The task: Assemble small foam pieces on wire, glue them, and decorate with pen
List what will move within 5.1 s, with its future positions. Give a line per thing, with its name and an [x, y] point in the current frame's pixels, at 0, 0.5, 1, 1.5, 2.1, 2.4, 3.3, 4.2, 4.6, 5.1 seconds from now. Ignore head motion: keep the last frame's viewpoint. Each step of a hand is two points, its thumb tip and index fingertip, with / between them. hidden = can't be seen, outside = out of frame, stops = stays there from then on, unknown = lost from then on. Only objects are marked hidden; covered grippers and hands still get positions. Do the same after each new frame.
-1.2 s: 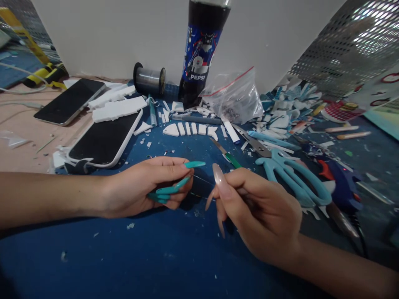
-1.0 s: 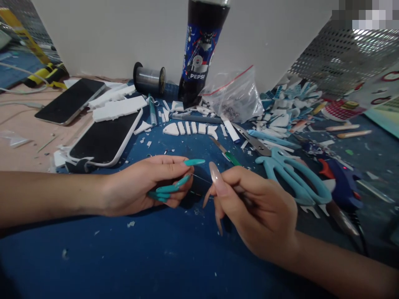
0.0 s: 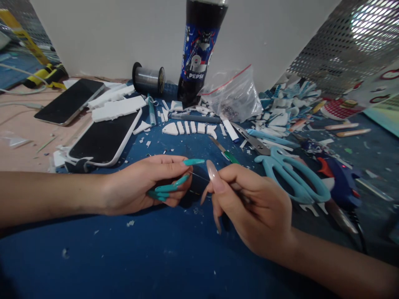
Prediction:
thin wire strung with tiny beads: [203, 179] [202, 179] [200, 195] [198, 193] [206, 180] [206, 201] [212, 196] [215, 198] stops
left hand: [193, 163]/[187, 180] [196, 165]/[185, 182] [202, 167]/[183, 187] [200, 161]/[181, 187] [193, 146]/[166, 173] [194, 153]/[174, 175] [176, 163]/[166, 162] [174, 158]/[165, 160] [168, 164]/[175, 164] [173, 155]/[165, 155]
right hand: [210, 179]/[210, 200] [208, 176]/[211, 199] [208, 176]/[211, 199] [203, 180]/[207, 199] [224, 158]/[195, 184] [211, 159]/[213, 182] [216, 152]/[217, 175] [212, 153]/[218, 176] stops

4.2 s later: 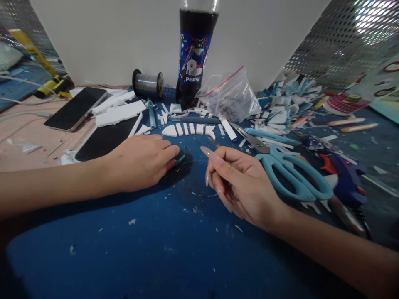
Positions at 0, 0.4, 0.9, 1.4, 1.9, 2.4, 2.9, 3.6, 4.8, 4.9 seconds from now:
thin wire strung with tiny beads: [211, 195] [208, 197] [210, 197] [209, 196] [209, 198] [209, 197] [210, 197] [200, 174] stops
left hand: [173, 159]/[165, 161] [168, 165]/[175, 164] [172, 156]/[164, 157] [171, 163]/[169, 161] [167, 161]/[163, 165] [176, 150]/[162, 156] [182, 155]/[170, 165] [190, 165]/[179, 183] stops
right hand: [207, 152]/[214, 174] [206, 152]/[213, 175] [207, 152]/[213, 176] [206, 152]/[213, 175] [205, 153]/[214, 177] [205, 153]/[214, 175] [209, 151]/[216, 176] [213, 170]/[210, 188] [208, 173]/[209, 195] [207, 173]/[209, 193]

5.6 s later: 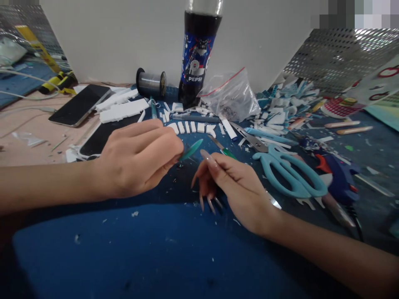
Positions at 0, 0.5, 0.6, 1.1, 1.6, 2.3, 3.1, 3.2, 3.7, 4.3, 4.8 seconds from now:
thin wire strung with tiny beads: [198, 179] [202, 199] [203, 198] [209, 190] [208, 190] [208, 189] [208, 191] [207, 190] [208, 191] [209, 192] [210, 188]
left hand: [174, 150]/[170, 165] [180, 154]/[175, 167] [182, 156]/[176, 163] [182, 179]/[167, 170] [174, 159]/[165, 162] [173, 157]/[166, 160] [175, 150]/[167, 153] [177, 155]/[168, 155] [179, 159]/[176, 161] [179, 154]/[169, 161] [190, 160]/[178, 169]
right hand: [204, 154]/[198, 181] [210, 155]/[204, 183] [208, 154]/[208, 179] [219, 145]/[215, 169] [218, 145]/[214, 168] [215, 145]/[215, 169] [214, 144]/[213, 170] [213, 145]/[213, 170] [213, 145]/[213, 170] [218, 145]/[216, 171] [219, 143]/[217, 170]

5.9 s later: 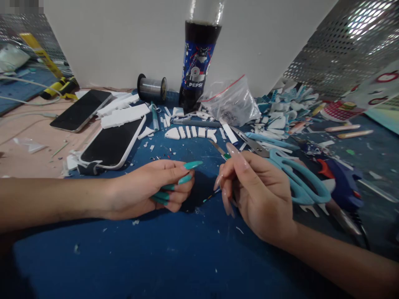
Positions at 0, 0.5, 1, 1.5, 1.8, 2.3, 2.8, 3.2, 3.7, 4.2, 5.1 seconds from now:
thin wire strung with tiny beads: [213, 194] [203, 177] [202, 177] [203, 178] [203, 178] [202, 178] [202, 178] [201, 180] [200, 179] [196, 171] [196, 170]
left hand: [197, 166]/[179, 183] [193, 164]/[180, 182] [193, 165]/[184, 182] [193, 166]/[184, 182] [193, 166]/[183, 182] [193, 166]/[183, 182] [193, 168]/[183, 182] [193, 165]/[185, 180] [195, 166]/[181, 185] [186, 154]/[173, 175] [182, 148]/[168, 171]
right hand: [235, 156]/[226, 178] [217, 177]/[210, 198] [216, 177]/[209, 201] [216, 177]/[210, 200] [217, 178]/[213, 201] [216, 177]/[211, 201] [216, 177]/[212, 202] [210, 176]/[209, 203] [210, 176]/[213, 202] [205, 172]/[207, 198] [231, 150]/[204, 181]

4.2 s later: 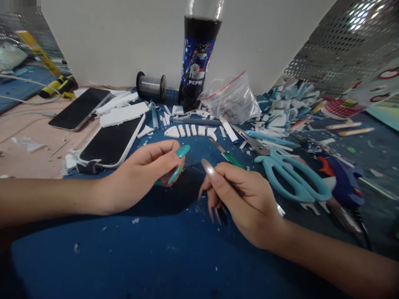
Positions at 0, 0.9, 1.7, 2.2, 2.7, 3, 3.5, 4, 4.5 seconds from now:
thin wire strung with tiny beads: [196, 169] [196, 169] [185, 173] [183, 173] [188, 182] [189, 180] [220, 192] [220, 197] [214, 192]
left hand: [185, 152]/[173, 174] [182, 146]/[167, 169] [180, 158]/[170, 171] [180, 156]/[171, 169] [192, 168]/[177, 176] [186, 169]/[174, 183] [185, 178]/[172, 192] [190, 201]/[177, 207] [196, 215]/[181, 217]
right hand: [205, 170]/[207, 197] [231, 148]/[203, 179] [192, 185]/[188, 171] [189, 185]/[185, 171] [194, 180]/[197, 189] [194, 182]/[195, 184] [236, 212]/[214, 188] [235, 215]/[222, 200] [225, 208]/[217, 196]

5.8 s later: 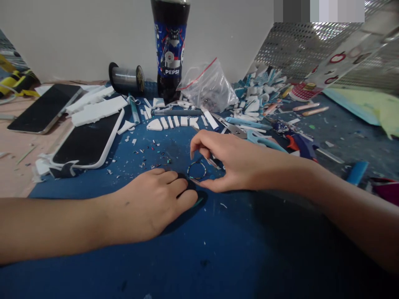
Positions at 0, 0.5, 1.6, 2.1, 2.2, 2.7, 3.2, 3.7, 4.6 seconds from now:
thin wire strung with tiny beads: [197, 171] [198, 171] [209, 160] [217, 155] [221, 155] [190, 160] [188, 162] stops
left hand: [172, 202]/[182, 205] [187, 196]/[180, 203] [192, 186]/[181, 190] [206, 189]/[202, 196] [208, 190]/[197, 201] [177, 149]/[166, 172] [177, 152]/[170, 170] [179, 154]/[176, 171] [180, 154]/[172, 174]
right hand: [199, 181]/[194, 159] [200, 180]/[190, 158] [203, 118]/[209, 139] [228, 101]/[234, 129] [231, 102]/[233, 130] [201, 165]/[210, 181] [199, 161]/[206, 172] [198, 161]/[204, 171] [196, 164]/[202, 174]

